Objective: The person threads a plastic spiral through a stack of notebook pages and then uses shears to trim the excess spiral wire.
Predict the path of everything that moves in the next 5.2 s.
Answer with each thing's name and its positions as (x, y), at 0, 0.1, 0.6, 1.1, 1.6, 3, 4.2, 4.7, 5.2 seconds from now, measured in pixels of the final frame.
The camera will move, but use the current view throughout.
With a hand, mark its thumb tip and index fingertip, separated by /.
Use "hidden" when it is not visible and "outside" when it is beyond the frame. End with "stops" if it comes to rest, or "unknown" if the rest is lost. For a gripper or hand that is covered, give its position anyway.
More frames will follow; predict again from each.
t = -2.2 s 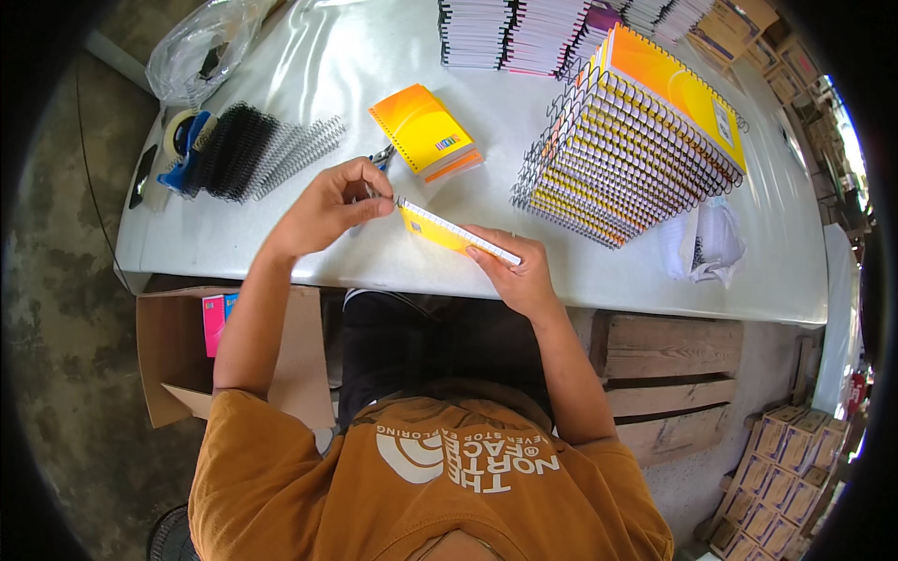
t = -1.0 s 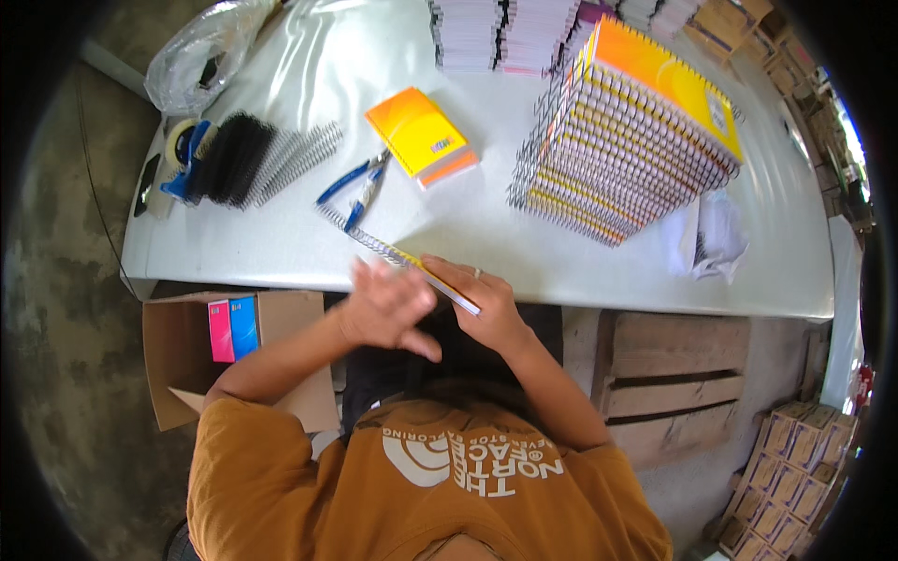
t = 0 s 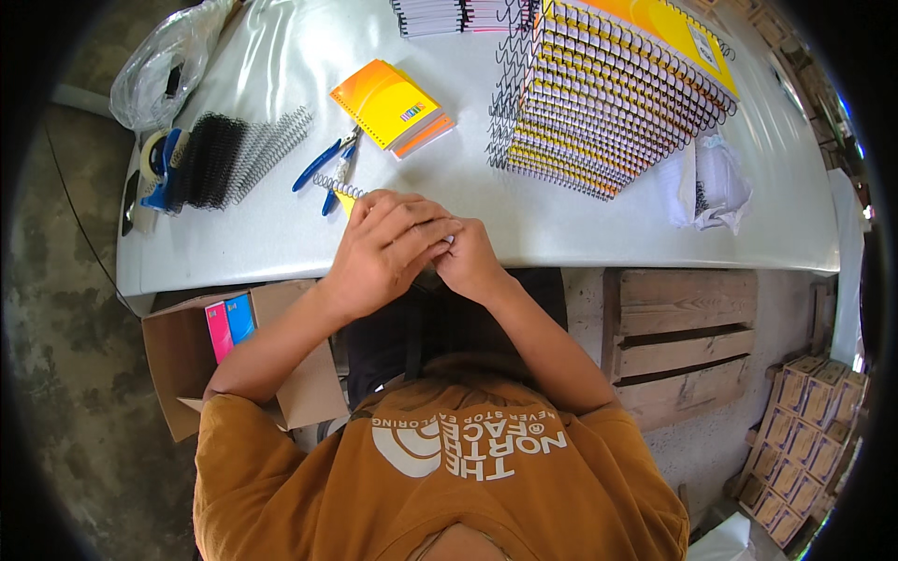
yellow-orange notebook: (393, 224) (386, 223) (390, 222) (392, 238) (659, 15) (646, 10) stops
yellow-orange notebook: (384, 104) (384, 104) (384, 104) (384, 104) (384, 104) (451, 212) (441, 206) (449, 209) (405, 226)
black spiral coil: (372, 203) (364, 211) (371, 217) (370, 236) (665, 48) (637, 37) stops
black spiral coil: hidden hidden hidden hidden hidden (283, 139) (331, 223) (363, 190) (336, 196)
left hand: (432, 247)/(452, 222) (425, 244)/(441, 221) (422, 246)/(430, 224) (436, 252)/(427, 233) (609, 30)/outside (280, 151)/(269, 144) (359, 170)/(349, 217) (373, 203)/(381, 166) (404, 291)/(366, 219)
right hand: (412, 244)/(407, 225) (411, 241)/(405, 221) (413, 240)/(405, 226) (415, 251)/(403, 236) (724, 88)/(715, 47) (488, 215)/(479, 197) (464, 215)/(453, 194) (458, 223)/(448, 200) (428, 244)/(412, 215)

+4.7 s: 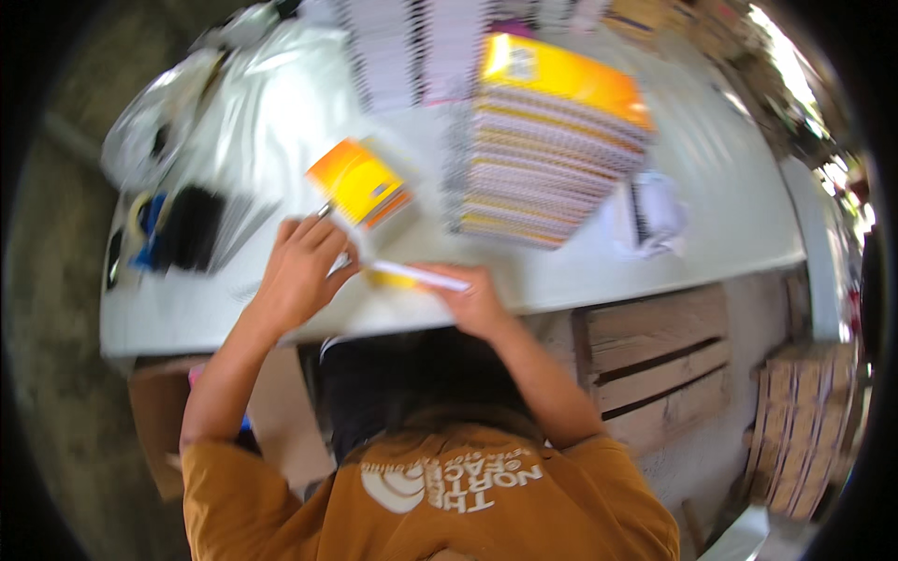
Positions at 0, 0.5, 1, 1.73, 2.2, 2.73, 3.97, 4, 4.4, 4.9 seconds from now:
yellow-orange notebook: (413, 276) (382, 296) (343, 341) (363, 308) (360, 298) (350, 297) (589, 78) (578, 76) (560, 78) (553, 72)
yellow-orange notebook: (355, 180) (355, 180) (355, 180) (355, 180) (355, 180) (355, 180) (355, 180) (355, 180) (355, 180) (389, 257)
black spiral coil: (337, 264) (316, 270) (298, 323) (332, 289) (334, 287) (327, 293) (593, 54) (587, 52) (571, 55) (566, 48)
left hand: (346, 275)/(351, 241) (379, 353)/(341, 290) (339, 342)/(266, 292) (411, 391)/(377, 318) (384, 314)/(391, 282) (387, 312)/(391, 290) (562, 65)/(535, 44) (538, 45)/(505, 30) (484, 42)/(461, 62) (368, 296)/(380, 273)
right hand: (422, 287)/(412, 268) (397, 309)/(380, 283) (367, 344)/(340, 329) (377, 324)/(360, 296) (377, 307)/(372, 281) (372, 312)/(362, 290) (660, 120)/(650, 99) (658, 117)/(647, 97) (626, 105)/(627, 111) (479, 262)/(412, 282)

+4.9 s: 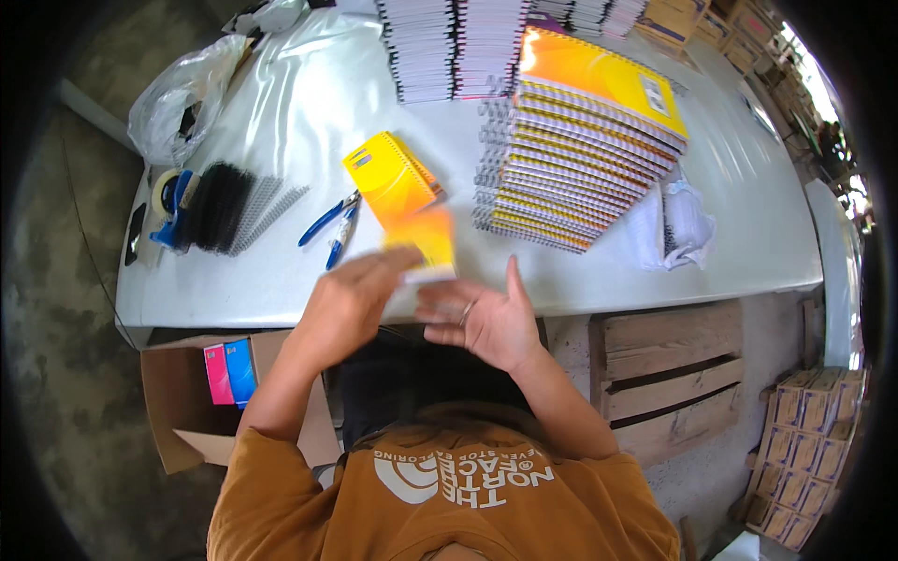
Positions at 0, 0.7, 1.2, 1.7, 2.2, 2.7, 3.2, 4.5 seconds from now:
yellow-orange notebook: (421, 245) (436, 261) (431, 262) (429, 272) (423, 276) (426, 277) (408, 300) (390, 291)
black spiral coil: hidden (255, 209) (340, 266) (336, 260) (309, 284) (337, 238) (330, 248) (367, 281)
left hand: (396, 282)/(410, 260) (268, 202)/(259, 195) (360, 246)/(356, 271) (368, 273)/(377, 246) (361, 251)/(368, 257) (371, 272)/(368, 255) (393, 313)/(320, 239) (442, 345)/(435, 293)
right hand: (510, 258)/(441, 272) (451, 261)/(454, 221) (447, 270)/(435, 248) (443, 281)/(428, 261) (441, 287)/(427, 266) (440, 286)/(424, 263) (422, 304)/(406, 281) (405, 310)/(414, 241)

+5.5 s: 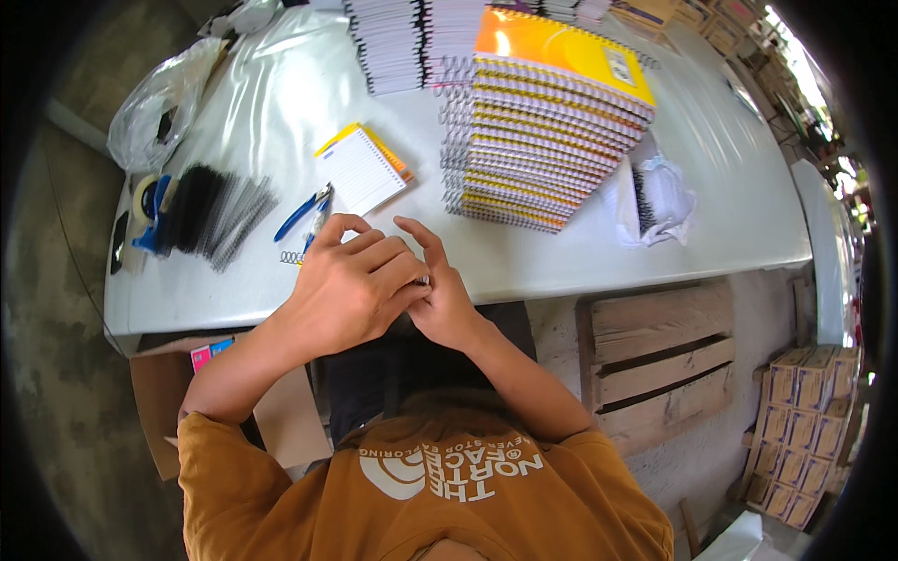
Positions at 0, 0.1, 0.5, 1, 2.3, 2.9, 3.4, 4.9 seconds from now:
yellow-orange notebook: (376, 272) (425, 274) (563, 35) (570, 49) stops
yellow-orange notebook cover: hidden hidden hidden hidden (325, 111) (315, 184) (345, 228) (398, 251)
block of punched notebook pages: (359, 171) (359, 171) (359, 171) (359, 171) (359, 171) (361, 171) (341, 199) (379, 241)
black spiral coil: (354, 268) (393, 251) (567, 67) (566, 74) stops
left hand: (412, 289)/(412, 277) (436, 267)/(426, 230) (523, 69)/(500, 40) (403, 11)/(400, 8) (297, 130)/(302, 139) (333, 215)/(328, 183) (319, 229)/(277, 185) (319, 235)/(315, 251)
right hand: (394, 283)/(409, 214) (419, 266)/(452, 198) (659, 98)/(643, 62) (678, 109)/(684, 86) (470, 268)/(469, 242) (392, 190)/(391, 194) (382, 222)/(391, 209) (409, 252)/(394, 232)

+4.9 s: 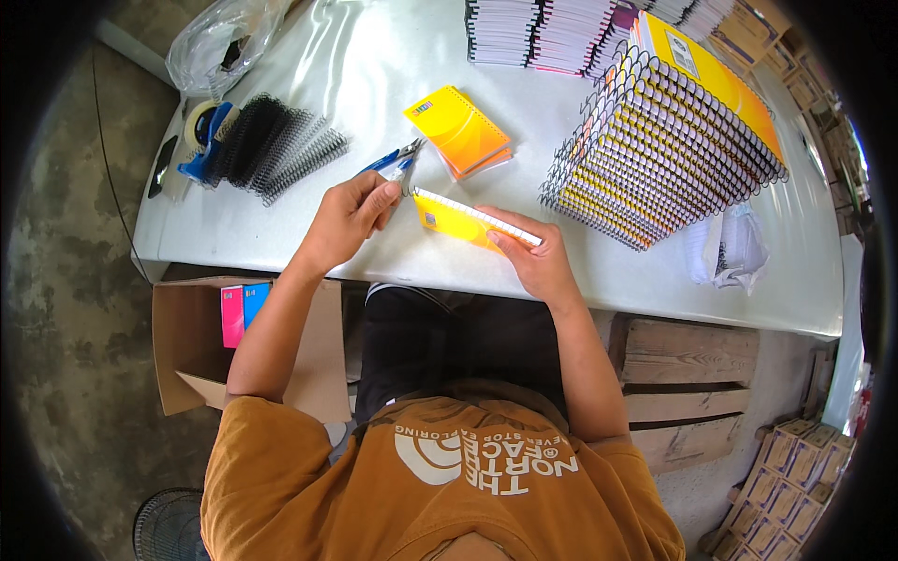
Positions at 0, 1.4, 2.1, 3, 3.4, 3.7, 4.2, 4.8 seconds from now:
yellow-orange notebook cover: (470, 227) (425, 263) (444, 248) (435, 250) (507, 281) hidden (711, 67) (717, 73)
block of punched notebook pages: (477, 219) (442, 275) (456, 246) (445, 248) (520, 264) hidden (706, 81) (713, 79)
black spiral coil: (376, 205) (399, 248) (432, 237) (437, 246) (518, 242) hidden (738, 61) (727, 54)
left hand: (396, 194)/(388, 211) (449, 319)/(411, 230) (476, 280)/(494, 247) (486, 265)/(498, 252) (527, 263)/(543, 214) unknown
right hand: (492, 234)/(480, 209) (460, 288)/(439, 259) (460, 266)/(452, 238) (462, 266)/(458, 256) (520, 265)/(529, 227) unknown

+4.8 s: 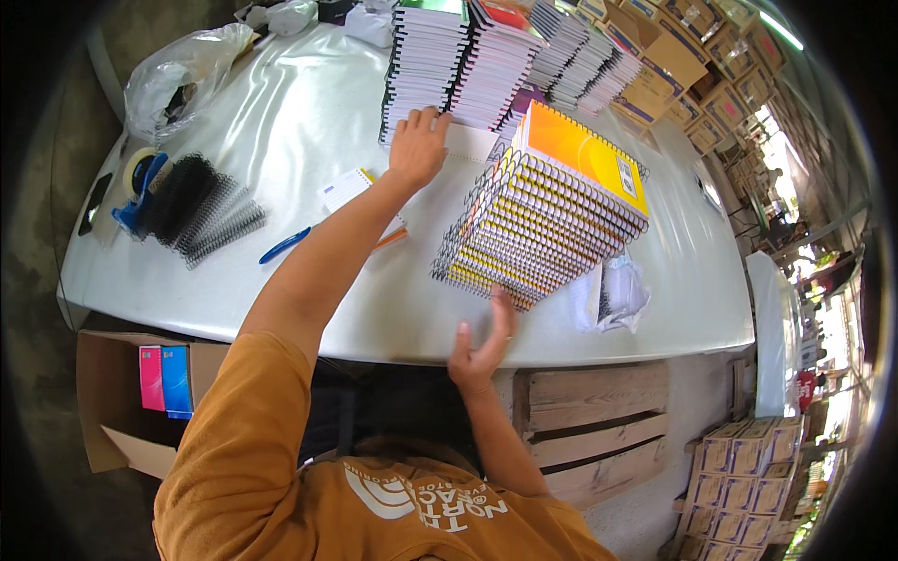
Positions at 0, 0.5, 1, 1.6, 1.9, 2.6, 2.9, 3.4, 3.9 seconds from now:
yellow-orange notebook cover: (470, 143) (439, 145) (369, 254) (366, 291) (370, 302) (383, 291) (379, 293) (377, 295) (359, 341)
block of punched notebook pages: (356, 199) (356, 199) (343, 286) (373, 285) (376, 297) (388, 283) (384, 287) (385, 290) (370, 340)
black spiral coil: hidden hidden hidden hidden hidden (290, 274) (308, 261) (318, 258) (304, 292)
left hand: (441, 150)/(443, 116) (405, 135)/(428, 125) (317, 289)/(344, 269) (344, 290)/(336, 265) (325, 307)/(333, 277) (309, 254)/(305, 270) (322, 254)/(316, 282) (332, 279)/(342, 236) (359, 397)/(332, 314)
right hand: (473, 322)/(500, 298) (462, 323)/(460, 307) (430, 320)/(425, 301) (389, 294)/(403, 261) (378, 307)/(380, 278) (398, 299)/(389, 274) (396, 301)/(386, 279) (392, 306)/(384, 282) (375, 351)/(357, 324)

